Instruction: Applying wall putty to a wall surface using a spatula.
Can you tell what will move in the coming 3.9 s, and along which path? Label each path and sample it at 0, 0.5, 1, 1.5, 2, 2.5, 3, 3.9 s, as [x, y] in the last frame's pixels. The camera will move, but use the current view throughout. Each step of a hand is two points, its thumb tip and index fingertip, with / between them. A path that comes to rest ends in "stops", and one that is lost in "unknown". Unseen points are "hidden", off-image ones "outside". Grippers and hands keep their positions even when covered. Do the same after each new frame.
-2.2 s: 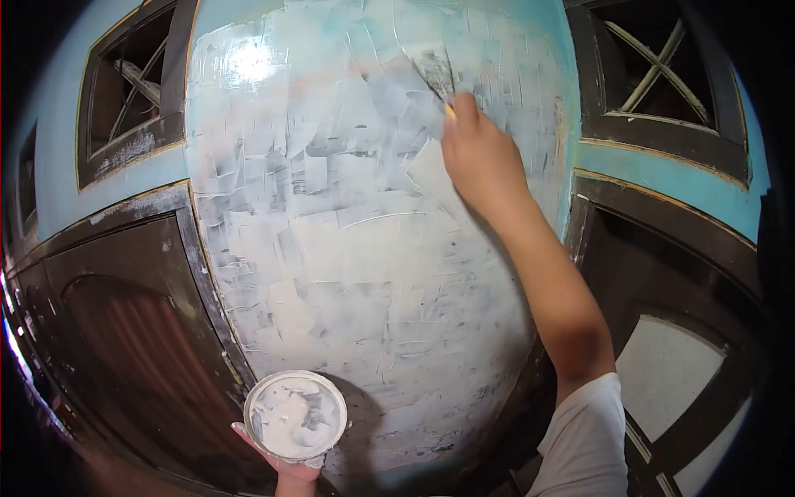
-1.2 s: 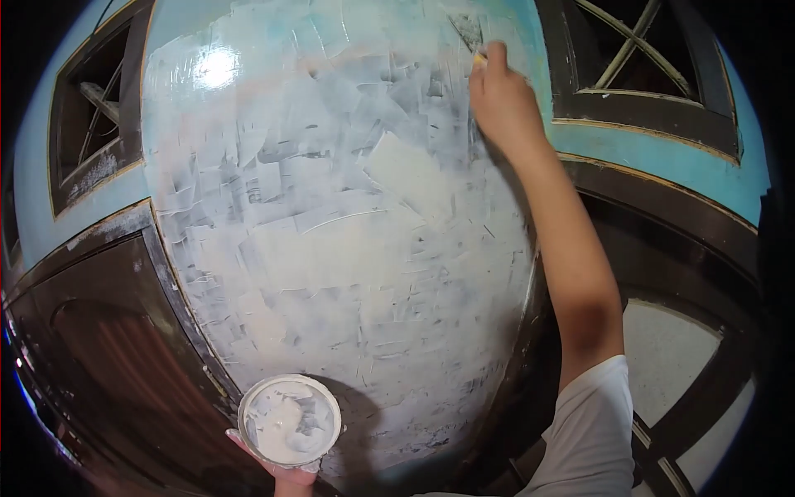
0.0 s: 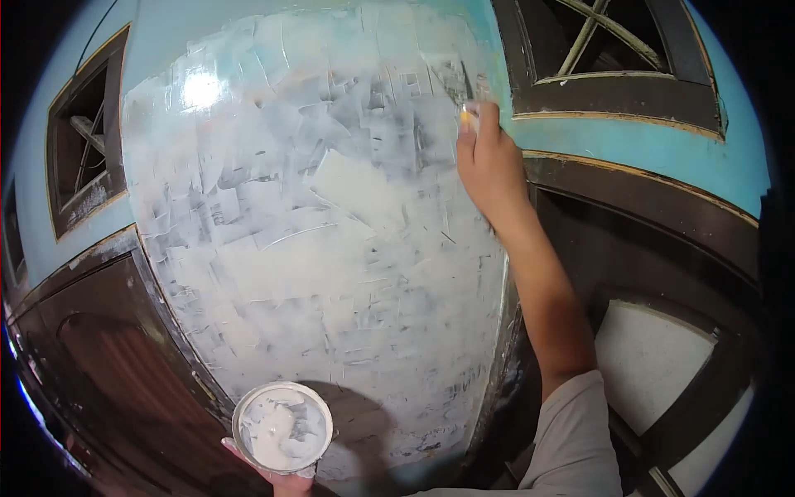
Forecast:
putty spatula with yellow handle: [460, 98] [462, 150] [475, 134] [483, 124] [405, 73] [446, 268] [355, 409] [348, 425]
round white tub of putty: [282, 427] [295, 429] [309, 425] [312, 422] [300, 426] [292, 425] hidden hidden
left hand: [223, 463]/[224, 421] [235, 449]/[272, 402] [248, 445]/[289, 399] [251, 437]/[290, 394] [236, 436]/[272, 394] [295, 452]/[258, 403] unknown
right hand: [462, 127]/[475, 108] [463, 181]/[473, 160] [474, 162]/[486, 144] [481, 155]/[492, 137] [405, 102]/[421, 81] [443, 306]/[454, 283] [392, 428]/[382, 410] [385, 430]/[370, 415]

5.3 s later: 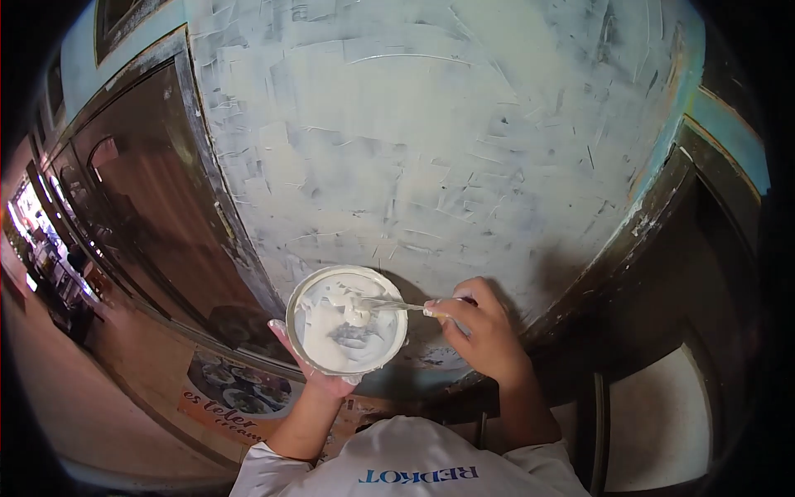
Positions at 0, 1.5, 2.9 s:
putty spatula with yellow handle: [404, 306] [497, 247] [521, 235]
right hand: [449, 318]/[433, 307] [504, 283]/[516, 260] [516, 273]/[534, 252]

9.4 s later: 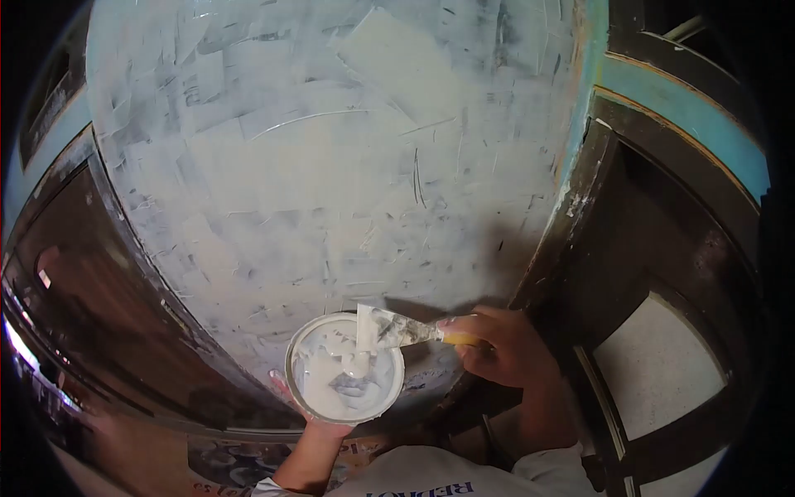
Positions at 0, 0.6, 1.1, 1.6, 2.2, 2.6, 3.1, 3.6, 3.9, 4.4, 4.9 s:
putty spatula with yellow handle: [416, 332] [403, 331] [411, 324] [421, 319] [446, 218] [439, 203] [446, 214] [452, 253] [492, 249] [500, 250] [497, 270]
round white tub of putty: [344, 368] hidden hidden hidden hidden hidden hidden [312, 378] [318, 378] [328, 380] [338, 381]
right hand: [463, 350]/[443, 325] [446, 348]/[429, 324] [451, 337]/[436, 316] [458, 326]/[448, 310] [456, 264]/[468, 238] [445, 257]/[464, 229] [437, 267]/[461, 244] [442, 293]/[465, 275] [472, 286]/[495, 268] [481, 290]/[501, 275] [483, 303]/[500, 290]

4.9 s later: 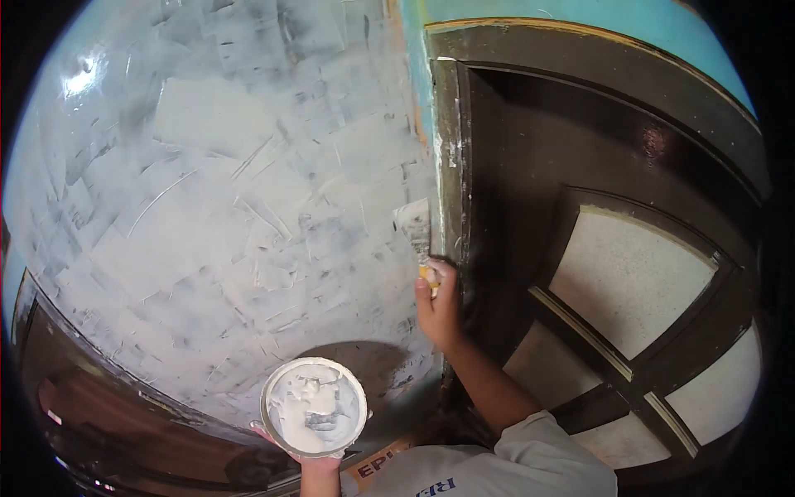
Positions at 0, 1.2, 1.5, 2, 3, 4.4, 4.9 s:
putty spatula with yellow handle: [421, 247] [436, 269] [423, 226] [438, 210] [423, 203] [261, 346] [258, 348]
right hand: [420, 284]/[432, 264] [431, 294]/[442, 275] [424, 264]/[435, 241] [447, 246]/[450, 223] [426, 249]/[439, 223] [300, 338]/[271, 338] [298, 343]/[269, 345]

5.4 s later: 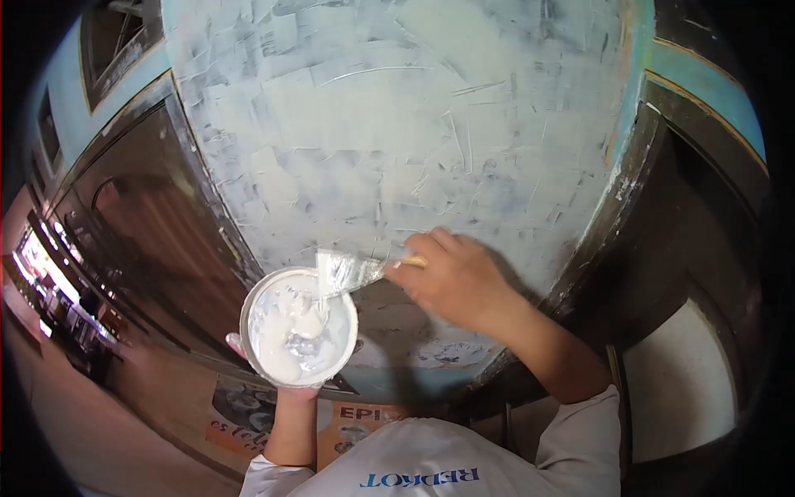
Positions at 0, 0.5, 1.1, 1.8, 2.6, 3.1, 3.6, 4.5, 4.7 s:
putty spatula with yellow handle: [371, 268] [389, 284] [403, 269] [395, 274] [360, 273] [380, 302] [378, 292] [376, 290] [348, 317]
round white tub of putty: [298, 327] hidden hidden [321, 339] [330, 333] [322, 328] [353, 344] [315, 313] hidden
right hand: [411, 282]/[392, 271] [433, 291]/[415, 277] [435, 263]/[425, 257] [433, 264]/[423, 262] [406, 294]/[388, 269] [433, 317]/[405, 301] [427, 293]/[395, 286] [425, 282]/[400, 274] [399, 311]/[370, 301]

